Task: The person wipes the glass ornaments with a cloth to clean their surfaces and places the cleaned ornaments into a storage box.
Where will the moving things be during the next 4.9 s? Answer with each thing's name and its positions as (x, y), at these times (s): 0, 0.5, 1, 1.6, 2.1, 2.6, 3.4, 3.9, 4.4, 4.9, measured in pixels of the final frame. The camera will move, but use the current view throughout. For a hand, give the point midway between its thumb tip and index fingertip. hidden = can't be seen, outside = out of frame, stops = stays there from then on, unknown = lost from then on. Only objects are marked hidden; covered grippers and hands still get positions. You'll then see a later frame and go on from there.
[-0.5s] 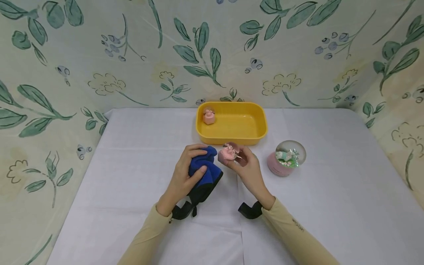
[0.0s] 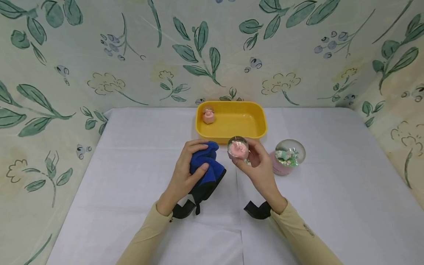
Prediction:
small glass globe with faceted pink base: (238, 149) (228, 154) (224, 160) (226, 161) (224, 162) (225, 161) (227, 162) (225, 163) (228, 161) (224, 162)
left hand: (210, 156) (209, 154) (218, 159) (216, 163) (212, 159) (213, 160) (217, 161) (214, 160) (217, 161) (214, 158)
right hand: (240, 151) (237, 154) (236, 163) (233, 163) (233, 168) (233, 165) (236, 166) (235, 171) (237, 165) (234, 169)

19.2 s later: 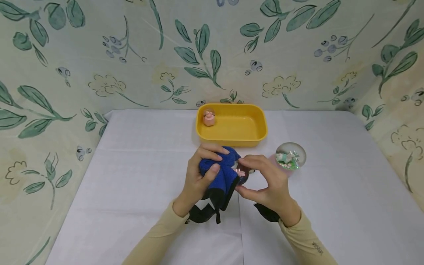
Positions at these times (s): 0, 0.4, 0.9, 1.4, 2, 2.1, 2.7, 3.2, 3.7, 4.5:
blue and black cleaning cloth: (220, 176) (223, 176) (219, 173) (222, 170) (213, 168) (211, 168) (208, 170) (210, 172) (210, 173) (211, 176)
small glass globe with faceted pink base: (239, 171) (241, 171) (238, 167) (242, 161) (247, 158) (251, 156) (253, 140) (243, 128) (235, 113) (227, 110)
left hand: (222, 163) (226, 166) (221, 160) (226, 161) (216, 156) (213, 156) (211, 156) (213, 158) stops
right hand: (243, 175) (244, 170) (241, 168) (245, 160) (254, 153) (257, 150) (256, 134) (246, 121) (239, 106) (230, 103)

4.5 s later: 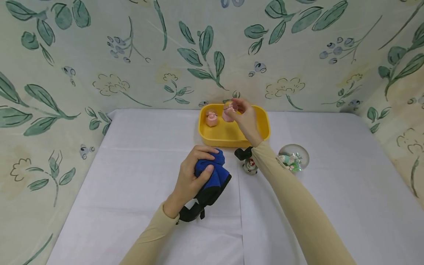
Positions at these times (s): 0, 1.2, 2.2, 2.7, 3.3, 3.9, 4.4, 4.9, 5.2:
small glass globe with faceted pink base: (230, 112) (226, 115) (224, 119) stops
right hand: (233, 104) (229, 107) (228, 112) (228, 113) (233, 106) (241, 103) (250, 117) (260, 143) (260, 156)

